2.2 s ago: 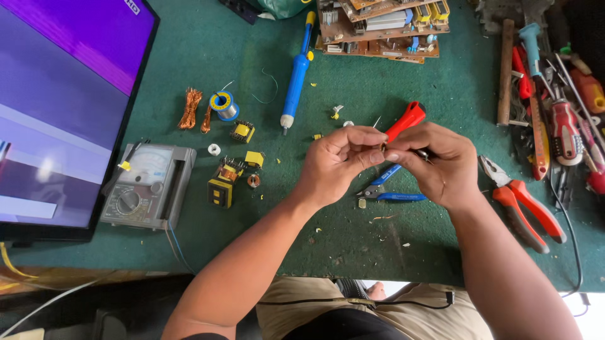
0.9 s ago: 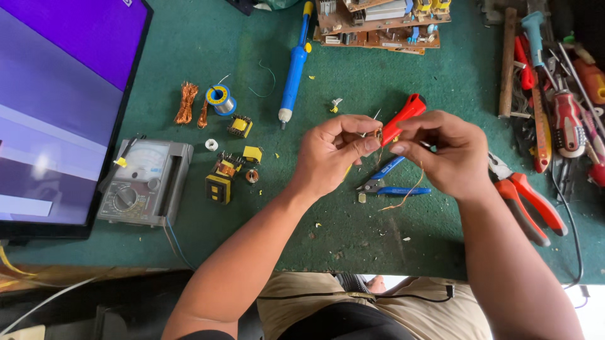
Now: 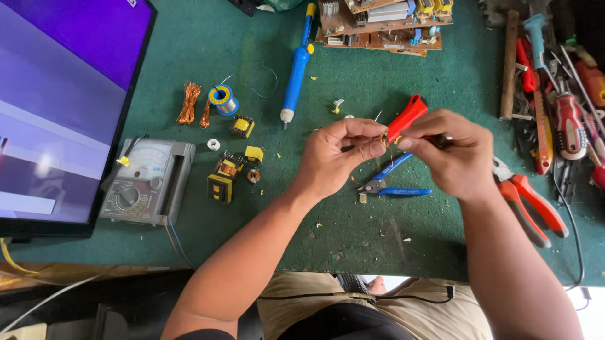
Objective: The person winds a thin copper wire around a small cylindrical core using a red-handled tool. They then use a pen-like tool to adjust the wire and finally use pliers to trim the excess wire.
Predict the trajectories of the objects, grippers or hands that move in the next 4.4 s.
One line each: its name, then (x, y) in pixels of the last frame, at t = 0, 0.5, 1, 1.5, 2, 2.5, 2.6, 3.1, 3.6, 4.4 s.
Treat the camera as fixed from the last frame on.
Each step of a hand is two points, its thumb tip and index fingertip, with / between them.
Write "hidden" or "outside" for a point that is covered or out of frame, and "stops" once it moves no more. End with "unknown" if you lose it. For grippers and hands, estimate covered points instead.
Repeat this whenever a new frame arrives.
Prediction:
small ring core wound with copper wire: (384, 138) (339, 102) (351, 113) (377, 137) (387, 143) (383, 141) (380, 139) (379, 139) (378, 138) (378, 134)
black tweezers: (439, 140) (385, 162) (412, 159) (442, 156) (436, 145) (428, 144) (423, 140) (420, 143) (419, 144) (429, 141)
left hand: (385, 148)/(381, 130) (338, 107)/(333, 93) (349, 122)/(350, 112) (373, 146)/(375, 127) (383, 154)/(382, 134) (381, 150)/(379, 130) (379, 148)/(377, 130) (380, 147)/(377, 130) (380, 146)/(376, 129) (381, 144)/(375, 125)
right hand: (394, 139)/(404, 134) (369, 169)/(367, 176) (545, 132)/(529, 165) (392, 154)/(405, 132) (390, 145)/(398, 144) (387, 144)/(395, 144) (385, 146)/(392, 142) (385, 147)/(391, 140) (383, 145)/(391, 139) (390, 139)/(398, 135)

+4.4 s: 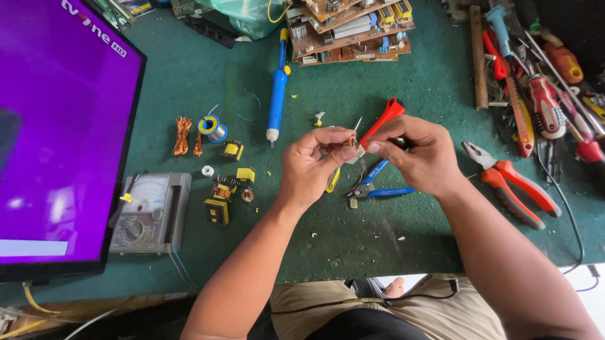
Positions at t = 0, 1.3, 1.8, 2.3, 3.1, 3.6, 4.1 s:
small ring core wound with copper wire: (354, 142) (312, 117) (294, 110) (331, 128) (363, 149) (355, 141) (340, 132)
black tweezers: (401, 143) (372, 172) (434, 145) (519, 107) (404, 148) (414, 147) (402, 147)
left hand: (358, 151)/(350, 134) (311, 122)/(303, 112) (290, 117)/(284, 106) (325, 137)/(325, 125) (360, 157)/(355, 139) (357, 150)/(350, 135) (341, 140)/(335, 126)
right hand: (365, 145)/(371, 140) (359, 191)/(357, 192) (355, 210)/(347, 213) (550, 88)/(500, 130) (366, 149)/(374, 144) (378, 139)/(385, 133) (365, 152)/(370, 135)

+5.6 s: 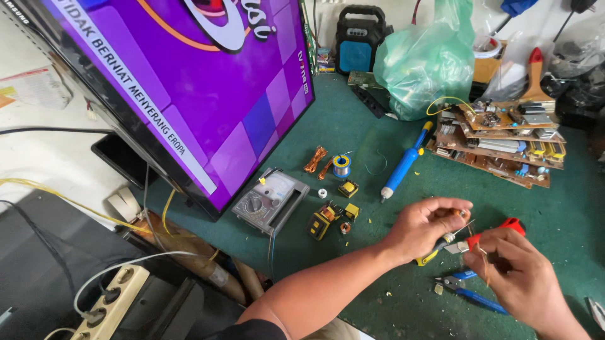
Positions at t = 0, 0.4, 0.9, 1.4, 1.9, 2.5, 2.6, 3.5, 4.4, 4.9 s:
small ring core wound with copper wire: (463, 214) (402, 159) (408, 164) (419, 168) (450, 202) (482, 237) (480, 238) (481, 246) (479, 239) (475, 240)
black tweezers: hidden hidden outside outside outside (527, 273) (530, 273) (518, 268) (519, 270) (519, 275)
left hand: (462, 222)/(469, 206) (401, 162)/(398, 147) (403, 166)/(414, 154) (418, 176)/(420, 161) (442, 209)/(453, 193) (472, 253)/(478, 225) (472, 251)/(476, 227) (482, 260)/(481, 236) (474, 250)/(474, 228) (467, 245)/(471, 231)
right hand: (470, 260)/(473, 258) (480, 271)/(472, 284) outside/(597, 305) (595, 309)/(543, 309) outside/(591, 231) (494, 249)/(500, 246) (496, 247)/(503, 246) (493, 247)/(494, 246) (490, 246)/(493, 246) (487, 249)/(495, 248)

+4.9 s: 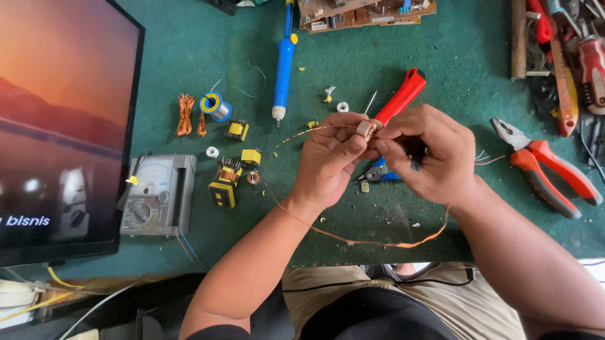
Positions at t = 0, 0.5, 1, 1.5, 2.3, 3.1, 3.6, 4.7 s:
small ring core wound with copper wire: (366, 129) (374, 135) (371, 138) (385, 143) (364, 134) stops
black tweezers: (416, 151) (409, 151) (418, 140) (441, 139) (414, 137) (402, 135) stops
left hand: (362, 139)/(363, 117) (379, 152)/(367, 124) (358, 151)/(338, 123) (368, 156)/(349, 130) (360, 139)/(349, 123) (364, 142)/(350, 125) stops
right hand: (377, 137)/(385, 133) (387, 133)/(389, 132) (388, 141)/(374, 137) (408, 137)/(400, 132) (387, 144)/(376, 129) (386, 149)/(374, 132) (383, 150)/(364, 134) (384, 149)/(368, 134)

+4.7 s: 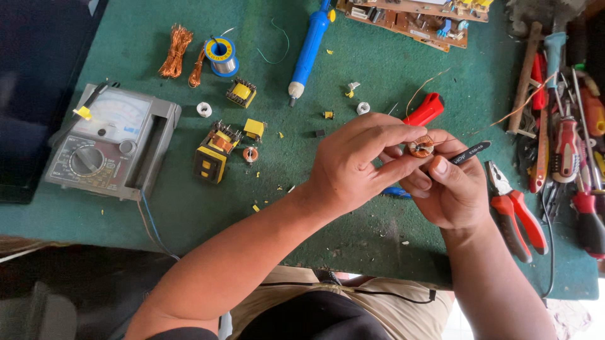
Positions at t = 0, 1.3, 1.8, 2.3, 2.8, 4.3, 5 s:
small ring core wound with copper wire: (421, 146) (421, 144) (428, 154) (432, 152) (430, 157) (369, 272) (368, 268)
black tweezers: (460, 158) (472, 174) (476, 165) (476, 160) (475, 159) (407, 313) (400, 307)
left hand: (419, 153)/(421, 131) (420, 161)/(410, 143) (429, 173)/(419, 154) (423, 162)/(432, 159) (427, 170)/(434, 142) (367, 274)/(365, 272) (369, 276)/(365, 268)
right hand: (437, 166)/(419, 145) (430, 157)/(434, 144) (439, 159)/(426, 143) (439, 164)/(431, 141) (443, 160)/(430, 141) (380, 297)/(399, 302) (384, 302)/(395, 303)

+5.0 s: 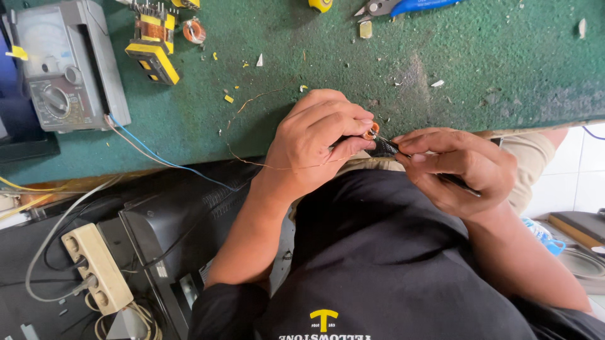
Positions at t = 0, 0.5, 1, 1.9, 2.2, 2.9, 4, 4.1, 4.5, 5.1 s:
small ring core wound with copper wire: (371, 129) (371, 128) (373, 127) (375, 136) (372, 138) (368, 149) (422, 194) (422, 192) (420, 195) (418, 199)
black tweezers: (427, 166) (417, 166) (414, 171) (460, 162) (504, 181) (531, 213) (485, 204) (488, 203) (479, 186) (476, 179)
left hand: (375, 139)/(364, 130) (373, 136)/(361, 131) (381, 138)/(361, 132) (384, 145)/(376, 132) (376, 151)/(371, 110) (360, 165)/(355, 142) (430, 214)/(425, 183) (433, 215)/(427, 187) (421, 212)/(412, 189) (418, 210)/(411, 201)
right hand: (407, 165)/(418, 164) (399, 166)/(408, 169) (388, 160)/(408, 173) (425, 149)/(451, 153) (494, 177)/(495, 156) (504, 202)/(492, 191) (433, 182)/(432, 176) (431, 179)/(432, 171) (420, 183)/(416, 177) (423, 183)/(417, 170)

